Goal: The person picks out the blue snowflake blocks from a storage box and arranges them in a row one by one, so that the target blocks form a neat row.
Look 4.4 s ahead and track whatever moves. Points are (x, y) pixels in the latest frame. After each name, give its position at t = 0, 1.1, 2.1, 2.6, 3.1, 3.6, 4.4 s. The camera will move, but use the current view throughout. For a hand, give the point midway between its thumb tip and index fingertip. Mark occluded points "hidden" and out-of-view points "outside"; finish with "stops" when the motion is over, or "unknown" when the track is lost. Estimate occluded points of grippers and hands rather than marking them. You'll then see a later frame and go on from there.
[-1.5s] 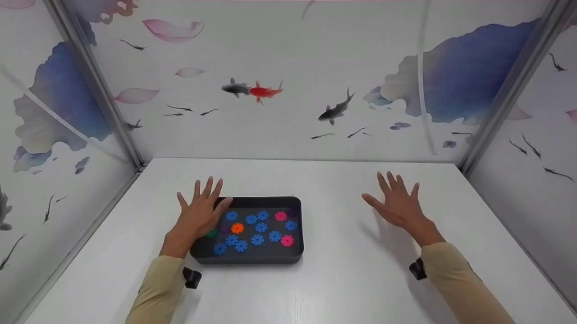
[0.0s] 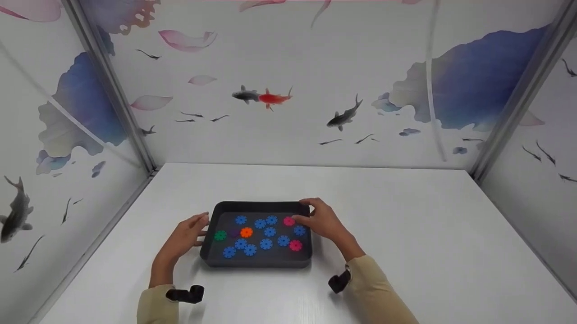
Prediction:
blue snowflake block: (299, 230) (299, 230) (297, 232) (296, 230) (297, 224) (314, 211) (329, 220)
left hand: (214, 215) (214, 231) stops
right hand: (301, 210) (299, 229) (299, 231) (299, 230) (300, 224) (317, 212) (332, 220)

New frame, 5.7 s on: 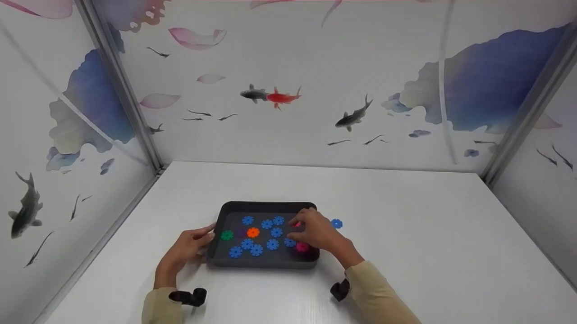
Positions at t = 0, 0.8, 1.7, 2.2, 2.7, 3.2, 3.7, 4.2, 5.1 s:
blue snowflake block: (289, 241) (289, 241) (289, 241) (289, 239) (297, 221) (322, 208) (340, 210) (347, 219) (348, 224)
right hand: (293, 232) (292, 239) (292, 242) (295, 240) (302, 225) (326, 210) (343, 211) (351, 221) (346, 211)

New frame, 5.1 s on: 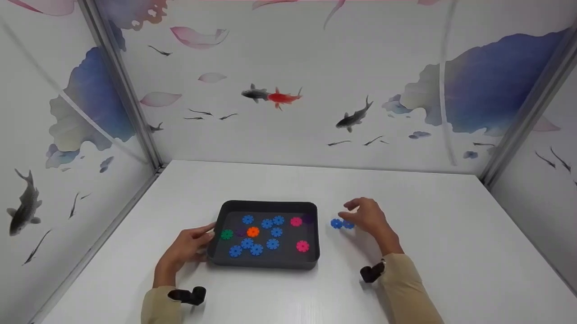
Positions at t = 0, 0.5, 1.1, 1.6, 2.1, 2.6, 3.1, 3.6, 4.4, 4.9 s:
blue snowflake block: (272, 244) (272, 244) (272, 244) (272, 244) (272, 244) (270, 244) (270, 244) (272, 243) (281, 234) (298, 229)
right hand: (345, 212) (319, 207) (290, 223) (278, 238) (274, 244) (272, 246) (272, 245) (272, 247) (281, 237) (300, 231)

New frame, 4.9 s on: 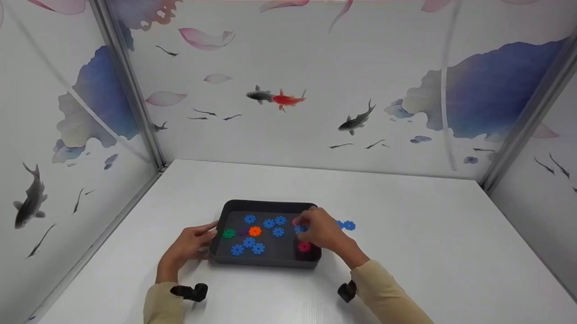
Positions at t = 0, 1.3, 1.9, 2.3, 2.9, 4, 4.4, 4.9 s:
blue snowflake block: (299, 229) (348, 217) (362, 223) (361, 225) hidden (362, 227) stops
right hand: (301, 231) (348, 220) (362, 225) (362, 227) (359, 222) (283, 224) (270, 233) (263, 238)

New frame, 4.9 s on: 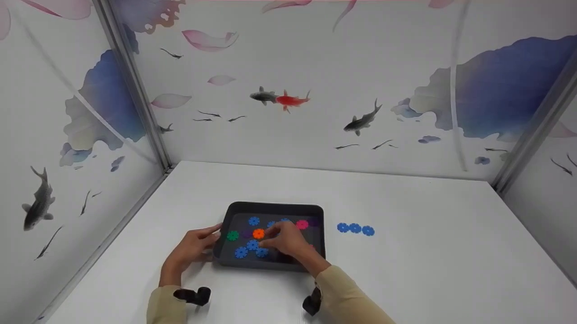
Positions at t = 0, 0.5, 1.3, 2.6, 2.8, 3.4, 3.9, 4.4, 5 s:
blue snowflake block: (261, 251) (261, 251) (262, 247) (267, 241) (272, 236) (304, 224) (331, 219) (354, 214) (380, 211)
right hand: (266, 241) (265, 248) (266, 249) (271, 243) (276, 237) (308, 226) (334, 221) (355, 216) (380, 212)

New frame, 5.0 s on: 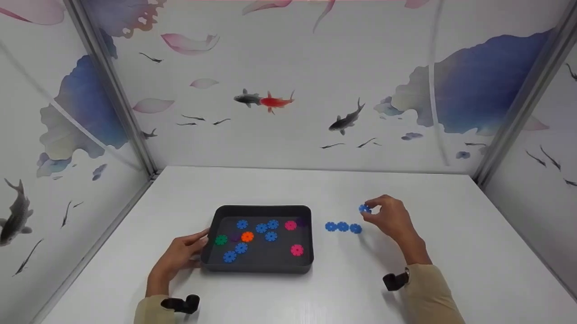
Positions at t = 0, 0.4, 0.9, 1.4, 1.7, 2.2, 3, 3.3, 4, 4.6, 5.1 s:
blue snowflake block: (365, 209) (367, 218) (367, 230) stops
right hand: (366, 210) (368, 220) (370, 230) (369, 230) (369, 229) (351, 217) (299, 223) (272, 226) (239, 232) (236, 243) (232, 252)

